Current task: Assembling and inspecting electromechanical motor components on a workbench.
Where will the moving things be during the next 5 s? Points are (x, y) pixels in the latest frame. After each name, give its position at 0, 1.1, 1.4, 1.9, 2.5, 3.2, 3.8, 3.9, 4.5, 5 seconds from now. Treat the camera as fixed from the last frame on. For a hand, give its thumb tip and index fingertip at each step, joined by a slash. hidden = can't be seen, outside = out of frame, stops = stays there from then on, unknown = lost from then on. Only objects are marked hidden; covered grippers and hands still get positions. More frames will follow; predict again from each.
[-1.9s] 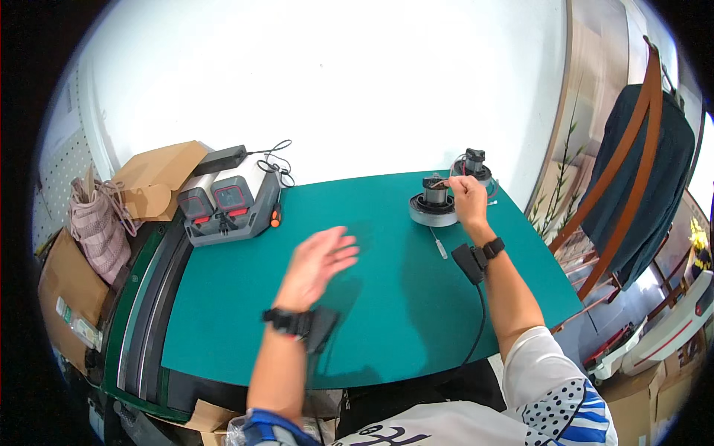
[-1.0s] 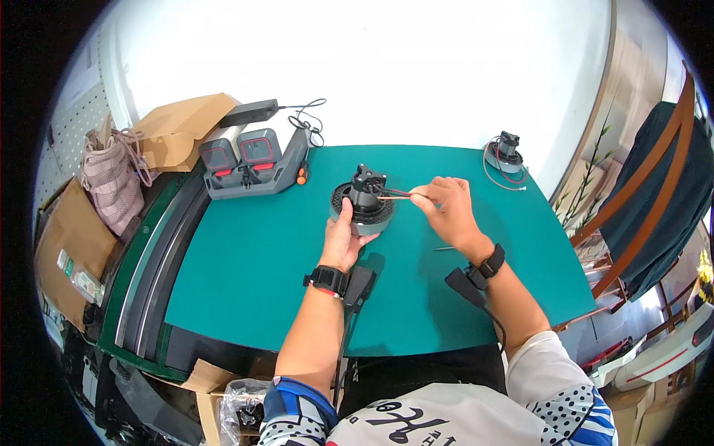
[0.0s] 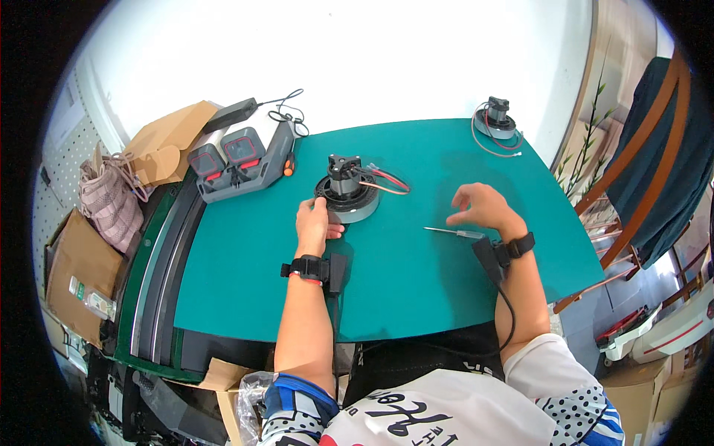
left hand: (320, 193)/(331, 207) (353, 197)/(361, 196) (372, 210)/(378, 208) (366, 209)/(370, 212) (359, 213)/(371, 203) (359, 211)/(372, 209) (361, 204)/(377, 203) (362, 205)/(377, 203) (357, 200)/(372, 198) (355, 204)/(367, 205)
right hand: (456, 215)/(462, 200) (398, 216)/(400, 212) (383, 233)/(387, 231) (395, 226)/(402, 222) (465, 163)/(471, 162) (455, 165)/(454, 155) (398, 237)/(395, 231) (399, 234)/(397, 229) (427, 196)/(431, 192) (432, 188)/(429, 172)

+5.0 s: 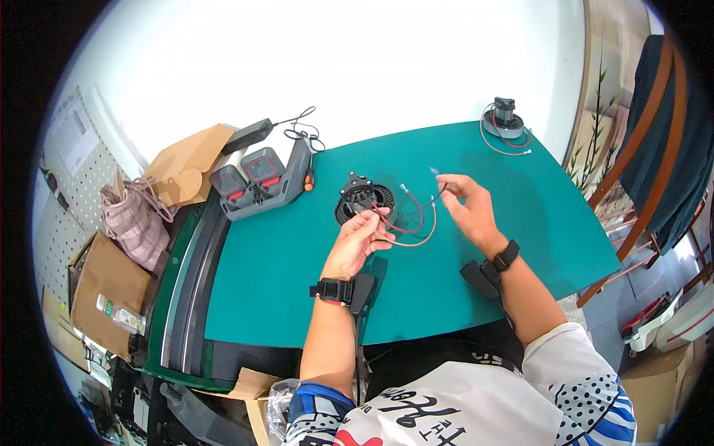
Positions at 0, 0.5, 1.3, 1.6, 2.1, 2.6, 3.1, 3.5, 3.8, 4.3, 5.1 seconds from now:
left hand: (374, 215)/(385, 214) (374, 216)/(383, 212) (373, 212)/(383, 211) (371, 211)/(381, 209) (374, 211)/(379, 213) (166, 237)/(202, 179) (89, 226)/(104, 138) (101, 229)/(114, 142) (196, 205)/(224, 155) (339, 209)/(333, 198) (340, 208)/(345, 204)
right hand: (445, 194)/(440, 178) (439, 197)/(440, 192) (444, 190)/(450, 176) (415, 239)/(424, 241) (432, 216)/(429, 203) (704, 188)/(617, 78) unknown

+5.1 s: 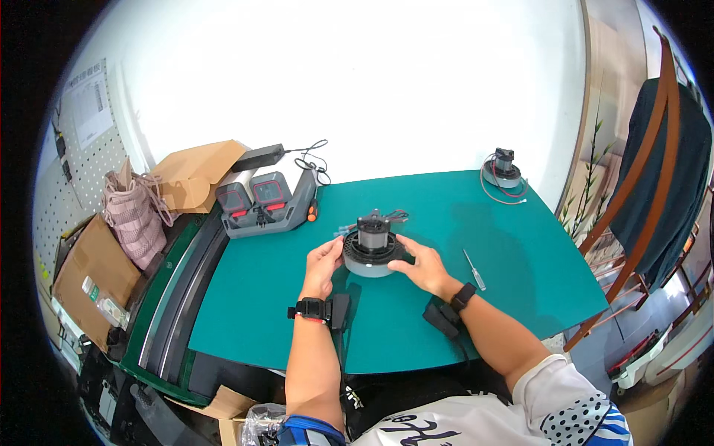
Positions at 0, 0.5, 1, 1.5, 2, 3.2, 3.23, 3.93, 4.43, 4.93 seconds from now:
vacuum motor with silver fan housing and wires: (371, 246) (392, 240) (395, 242) (398, 249) (383, 249) (385, 246) (385, 245) (388, 243) (395, 246) (395, 242)
left hand: (341, 240)/(345, 236) (363, 249)/(357, 236) (365, 242)/(370, 240) (364, 240)/(371, 252) (349, 230)/(368, 248) (346, 233)/(359, 236) (347, 232)/(360, 236) (359, 249)/(356, 231) (369, 253)/(373, 244) (378, 241)/(375, 260)
right hand: (391, 263)/(402, 233) (418, 240)/(418, 236) (424, 232)/(421, 237) (430, 228)/(420, 246) (415, 244)/(416, 242) (407, 247)/(413, 247) (407, 247)/(414, 247) (412, 255)/(416, 231) (421, 259)/(422, 230) (420, 242)/(422, 222)

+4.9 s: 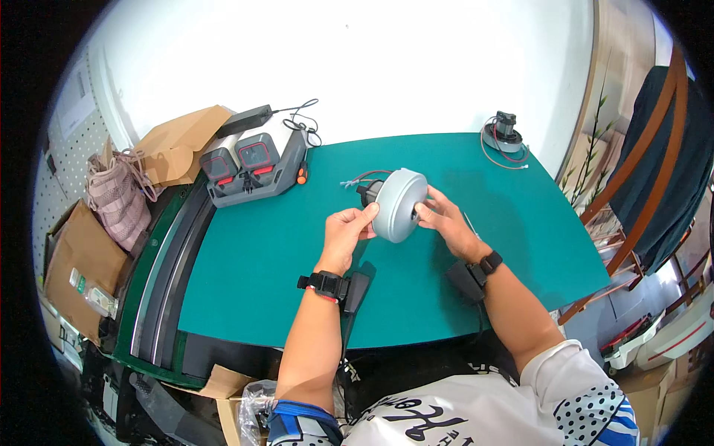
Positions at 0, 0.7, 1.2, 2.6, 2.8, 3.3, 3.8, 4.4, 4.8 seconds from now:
vacuum motor with silver fan housing and wires: (395, 204) (383, 212) (390, 214) (402, 216) (407, 212) (407, 210) (386, 213) stops
small clear-handled screwdriver: (470, 224) (470, 224) (470, 224) (470, 224) (469, 222) (469, 218) (468, 215) (447, 182) (438, 191)
left hand: (374, 204)/(371, 225) (344, 198)/(349, 212) (363, 204)/(369, 210) (383, 221)/(377, 200) (376, 223)/(375, 204) (382, 220)/(380, 201) (360, 206)/(357, 193) stops
right hand: (419, 205)/(421, 184) (404, 220)/(417, 203) (415, 201)/(413, 176) (439, 187)/(426, 196) (447, 181)/(434, 197) (448, 183)/(437, 193) (456, 243)/(470, 226) (441, 193)/(429, 171) (424, 191)/(420, 180)

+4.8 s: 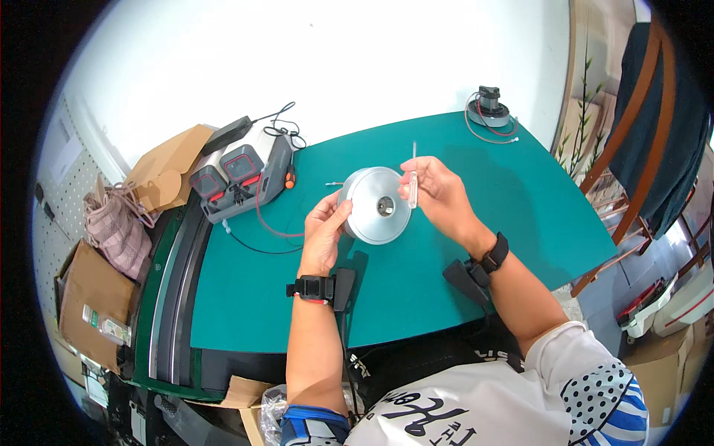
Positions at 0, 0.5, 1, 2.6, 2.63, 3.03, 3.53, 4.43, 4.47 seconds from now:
small clear-handled screwdriver: (414, 178) (399, 200) (402, 203) (403, 207) (404, 206) (438, 178) hidden hidden hidden
left hand: (348, 201)/(348, 189) (351, 202)/(350, 190) (351, 202)/(350, 190) (351, 202)/(349, 189) (351, 201)/(350, 189) (351, 202)/(349, 189) (345, 200)/(348, 190) (334, 197)/(341, 194) (332, 197)/(340, 194)
right hand: (407, 180)/(401, 169) (396, 205)/(397, 202) (399, 201)/(401, 205) (399, 207)/(397, 210) (400, 206)/(397, 209) (440, 183)/(433, 170) (422, 194)/(421, 170) (401, 204)/(400, 175) (401, 204)/(400, 175)

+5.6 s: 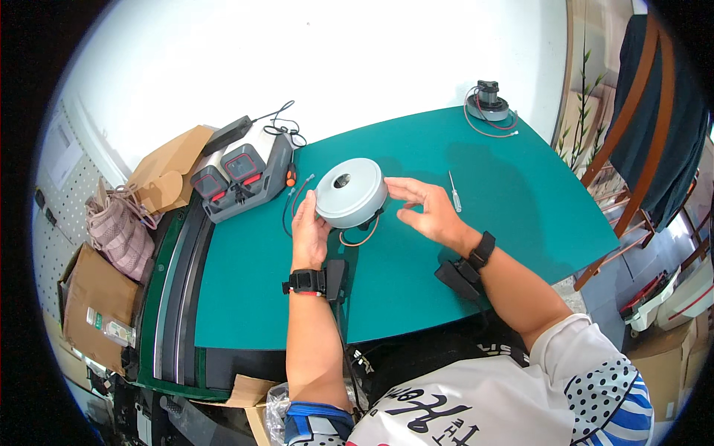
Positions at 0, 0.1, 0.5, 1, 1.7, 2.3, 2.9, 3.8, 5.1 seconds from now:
vacuum motor with silver fan housing and wires: (351, 195) (351, 196) (356, 196) (369, 194) (368, 192) (372, 195) (361, 200) (376, 207) (392, 242)
left hand: (309, 191)/(321, 192) (310, 191)/(320, 192) (312, 196)/(317, 195) (342, 201)/(339, 185) (349, 202)/(340, 187) (352, 205)/(342, 187) (347, 193)/(348, 189) (397, 237)/(387, 179) (373, 289)/(396, 257)
right hand: (401, 214)/(389, 178) (401, 214)/(389, 177) (384, 218)/(393, 176) (405, 183)/(403, 173) (390, 210)/(399, 171) (397, 200)/(400, 173) (390, 188)/(385, 196) (390, 195)/(387, 201) (427, 273)/(427, 235)

